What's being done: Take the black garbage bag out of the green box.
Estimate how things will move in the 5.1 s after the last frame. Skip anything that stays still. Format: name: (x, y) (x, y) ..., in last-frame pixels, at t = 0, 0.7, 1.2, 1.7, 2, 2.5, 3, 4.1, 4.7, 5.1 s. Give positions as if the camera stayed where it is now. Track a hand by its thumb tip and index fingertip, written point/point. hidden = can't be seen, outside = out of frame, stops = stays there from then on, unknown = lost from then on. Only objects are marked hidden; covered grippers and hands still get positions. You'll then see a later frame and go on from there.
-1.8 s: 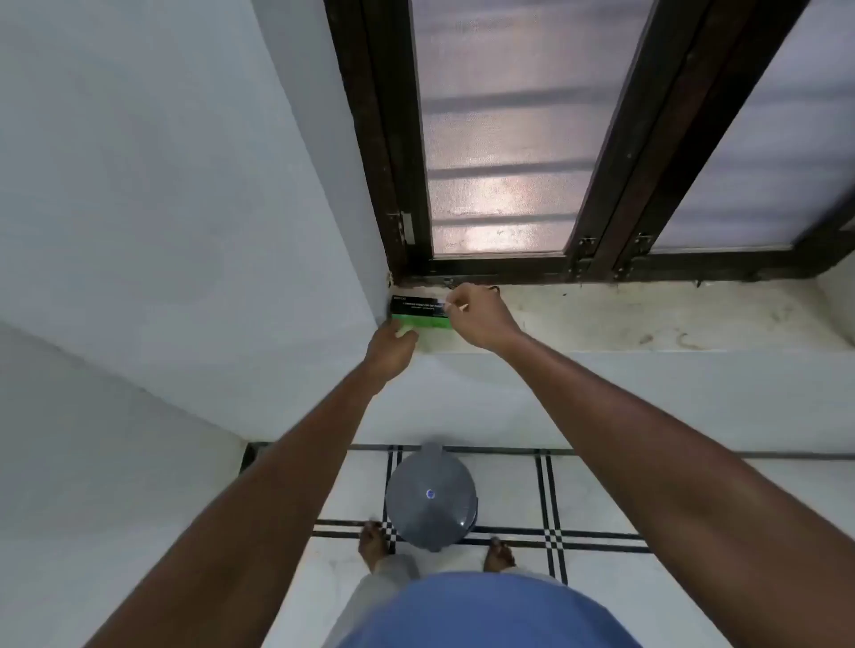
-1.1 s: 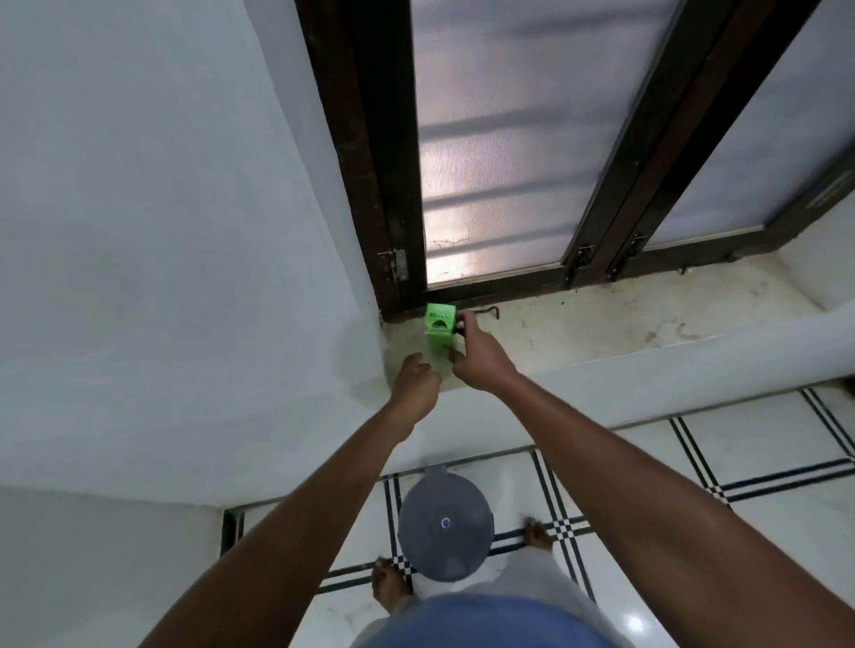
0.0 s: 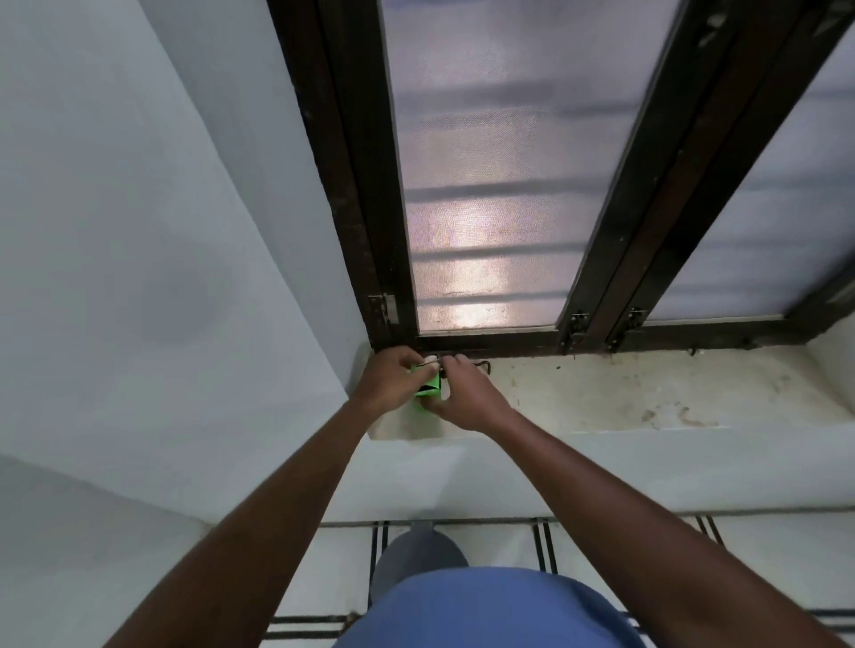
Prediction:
green and black cardboard box: (429, 383) (406, 389) (402, 391) (416, 396) (423, 395) (434, 382) (390, 458) stops
roll of black garbage bags: hidden (438, 373) (439, 381) (438, 380) (439, 375) (424, 334) (442, 358) (391, 353) (416, 365) (389, 368)
black garbage bag: hidden hidden hidden hidden hidden hidden hidden (436, 357) (450, 373) (450, 373)
left hand: (436, 365)/(427, 368) (425, 380)/(427, 373) (422, 378)/(423, 371) (427, 383)/(425, 369) (431, 394)/(424, 377) (438, 329)/(403, 340) (452, 317)/(430, 341) (403, 346)/(403, 347) (440, 368)/(435, 346) (427, 353)/(428, 349)
right hand: (421, 399)/(437, 371) (452, 358)/(460, 343) (423, 394)/(435, 375) (419, 400)/(434, 369) (420, 403)/(437, 371) (444, 402)/(454, 362) (445, 357)/(436, 362) (462, 370)/(450, 379) (435, 315)/(446, 291) (432, 341)/(456, 361)

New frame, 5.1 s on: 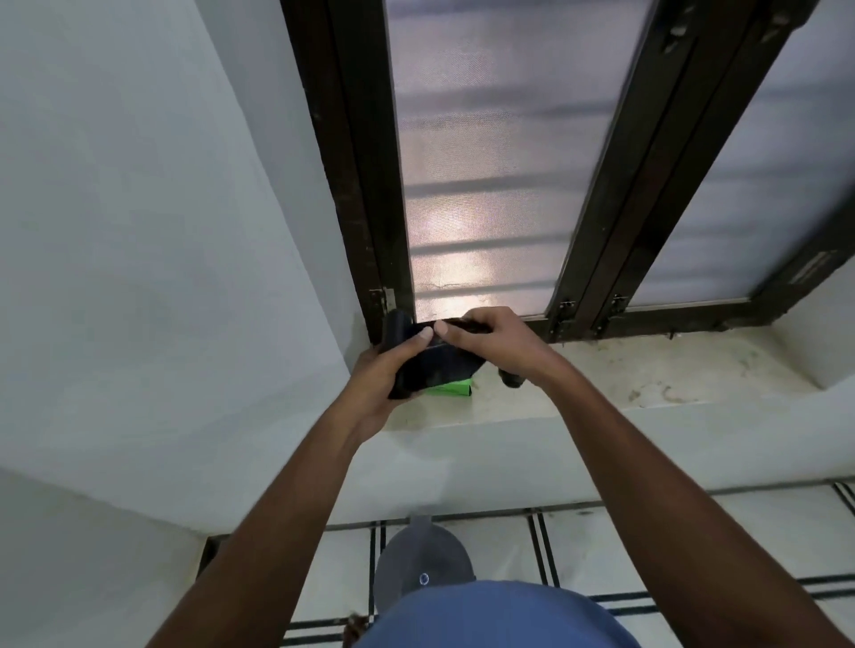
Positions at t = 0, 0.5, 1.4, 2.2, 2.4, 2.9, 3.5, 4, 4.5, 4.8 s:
roll of black garbage bags: (397, 353) (415, 356) (411, 359) (399, 355) (395, 355) (394, 358) (405, 362) (394, 366) (385, 348) (392, 352)
black garbage bag: (454, 355) (479, 371) (484, 363) (455, 346) (461, 345) (459, 354) (471, 362) (516, 376) (500, 390) (510, 404)
left hand: (433, 336)/(431, 335) (443, 349)/(434, 332) (427, 335)/(439, 341) (419, 328)/(417, 329) (414, 337)/(412, 326) (399, 332)/(418, 338) (426, 332)/(432, 333) (418, 341)/(426, 334) (398, 315)/(407, 318) (408, 319)/(412, 328)
right hand: (437, 325)/(458, 345) (437, 305)/(432, 320) (427, 332)/(448, 351) (449, 328)/(477, 329) (455, 327)/(475, 309) (434, 330)/(457, 337) (438, 326)/(442, 346) (428, 325)/(444, 353) (419, 338)/(418, 354) (441, 340)/(449, 360)

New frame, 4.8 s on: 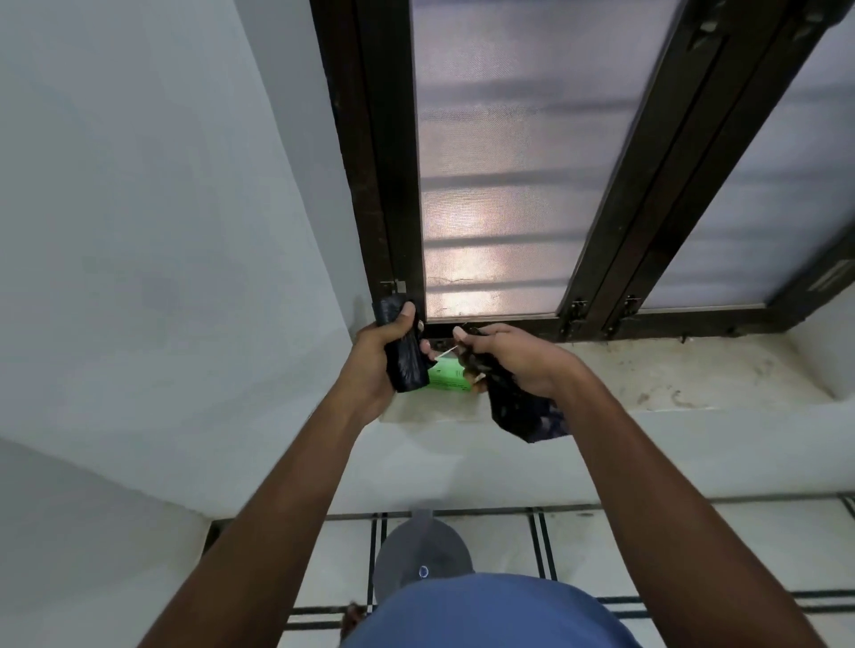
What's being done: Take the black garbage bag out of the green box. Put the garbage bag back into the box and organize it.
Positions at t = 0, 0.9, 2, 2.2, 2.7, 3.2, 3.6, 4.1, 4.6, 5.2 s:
green and black cardboard box: (449, 371) (449, 371) (449, 371) (449, 371) (449, 371) (449, 371) (449, 371) (433, 368) (428, 360) (460, 371)
roll of black garbage bags: (402, 343) (399, 357) (463, 367) (476, 361) (486, 359) (463, 370) (454, 399) (411, 442) (389, 445) (428, 358)
black garbage bag: (518, 401) (562, 421) (533, 394) (529, 387) (547, 375) stops
left hand: (419, 311)/(423, 320) (425, 325)/(428, 336) (464, 344)/(468, 348) (473, 339)/(473, 342) (478, 368)/(472, 354) (449, 387)/(439, 371) (462, 366)/(458, 365) (423, 430)/(423, 445) (398, 431)/(403, 442) (439, 346)/(441, 356)
right hand: (451, 334)/(459, 354) (456, 333)/(454, 349) (530, 355)/(524, 344) (525, 348)/(521, 318) (501, 367)/(494, 346) (477, 351)/(477, 357) (472, 393)/(470, 370) (437, 371)/(442, 343) (434, 371)/(421, 330) (444, 373)/(453, 339)

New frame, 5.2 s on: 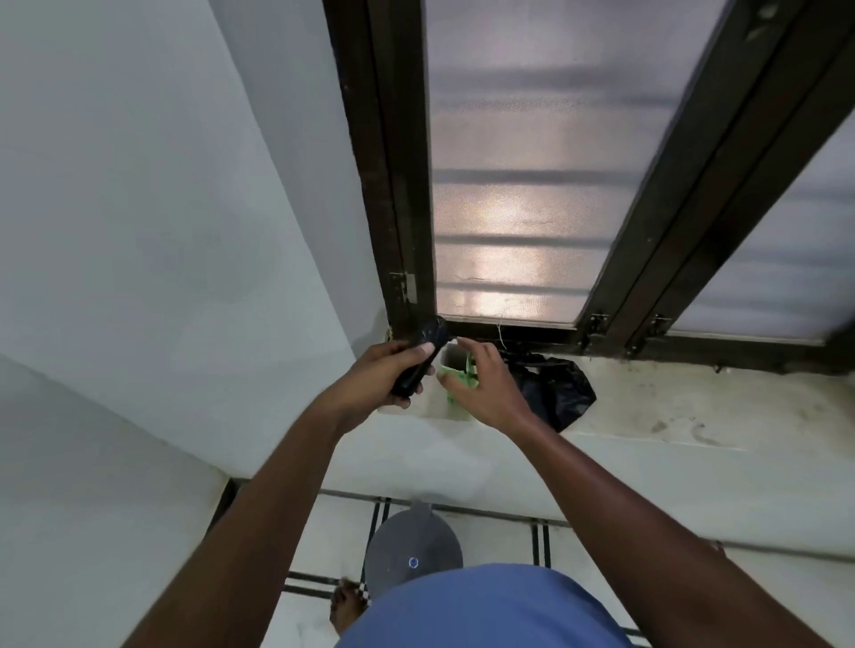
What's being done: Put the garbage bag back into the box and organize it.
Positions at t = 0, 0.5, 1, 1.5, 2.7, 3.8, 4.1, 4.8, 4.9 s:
roll of black garbage bags: (419, 357) (443, 354) (456, 357) (464, 353) (473, 363) (454, 359) (447, 364) hidden hidden
left hand: (430, 346)/(434, 356) (444, 372)/(431, 347) (433, 346)/(470, 326) (459, 363)/(442, 367) (463, 376)/(471, 365) (440, 358)/(441, 356) (437, 354)/(436, 359) (439, 358)/(450, 354) (437, 357)/(451, 354)
right hand: (441, 373)/(457, 339) (442, 375)/(454, 344) (444, 375)/(456, 346) (446, 374)/(477, 346) (463, 382)/(477, 361) (453, 372)/(466, 350) (449, 393)/(460, 350) (463, 372)/(466, 355) (468, 366)/(473, 350)

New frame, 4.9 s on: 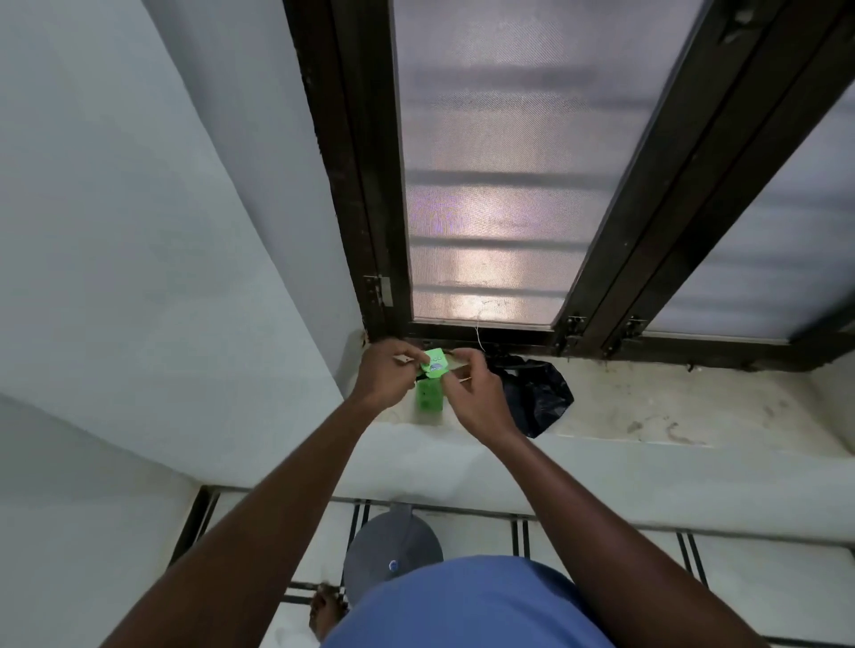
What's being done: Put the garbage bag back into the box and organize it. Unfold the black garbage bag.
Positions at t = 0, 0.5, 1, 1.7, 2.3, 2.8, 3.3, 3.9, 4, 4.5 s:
green and black cardboard box: (430, 379) (428, 379) (431, 373) (423, 369) (398, 377) stops
black garbage bag: (534, 393) (534, 393) (534, 393) (534, 393) (534, 393) (518, 409) (437, 484) (362, 556) (344, 583) outside
left hand: (414, 362)/(428, 360) (411, 357)/(409, 352) (438, 387)/(424, 374) (431, 387)/(420, 354) (402, 396)/(384, 388) (423, 436)/(426, 434) (417, 447)/(428, 444) (289, 552)/(326, 535) (273, 556)/(302, 552) (266, 629)/(287, 641)
right hand: (446, 372)/(450, 354) (428, 372)/(428, 353) (428, 375)/(442, 352) (423, 378)/(432, 353) (423, 396)/(432, 360) (513, 456)/(513, 429) (451, 453)/(450, 460) (367, 565)/(358, 578) (386, 577)/(382, 580) outside

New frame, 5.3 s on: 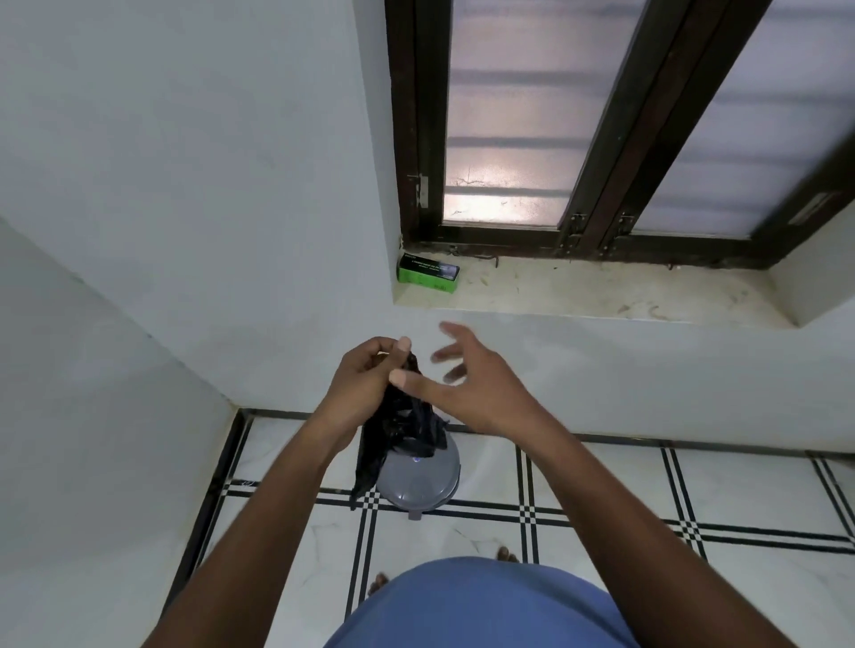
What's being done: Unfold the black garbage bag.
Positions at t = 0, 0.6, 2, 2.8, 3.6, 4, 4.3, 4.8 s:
black garbage bag: (397, 425) (428, 387) (450, 421) (436, 412) (421, 349) (341, 481) (434, 365) (411, 438)
left hand: (406, 337)/(410, 364) (366, 360)/(374, 366) (348, 415)/(337, 426) (357, 378)/(366, 382) (356, 392)/(355, 387) (369, 402)/(379, 403) (406, 401)/(405, 380) (342, 362)/(360, 366)
right hand: (402, 373)/(432, 334) (494, 363)/(484, 366) (506, 337)/(476, 347) (493, 372)/(498, 385) (501, 394)/(498, 388) (463, 419)/(474, 391) (433, 397)/(424, 387) (463, 393)/(467, 395)

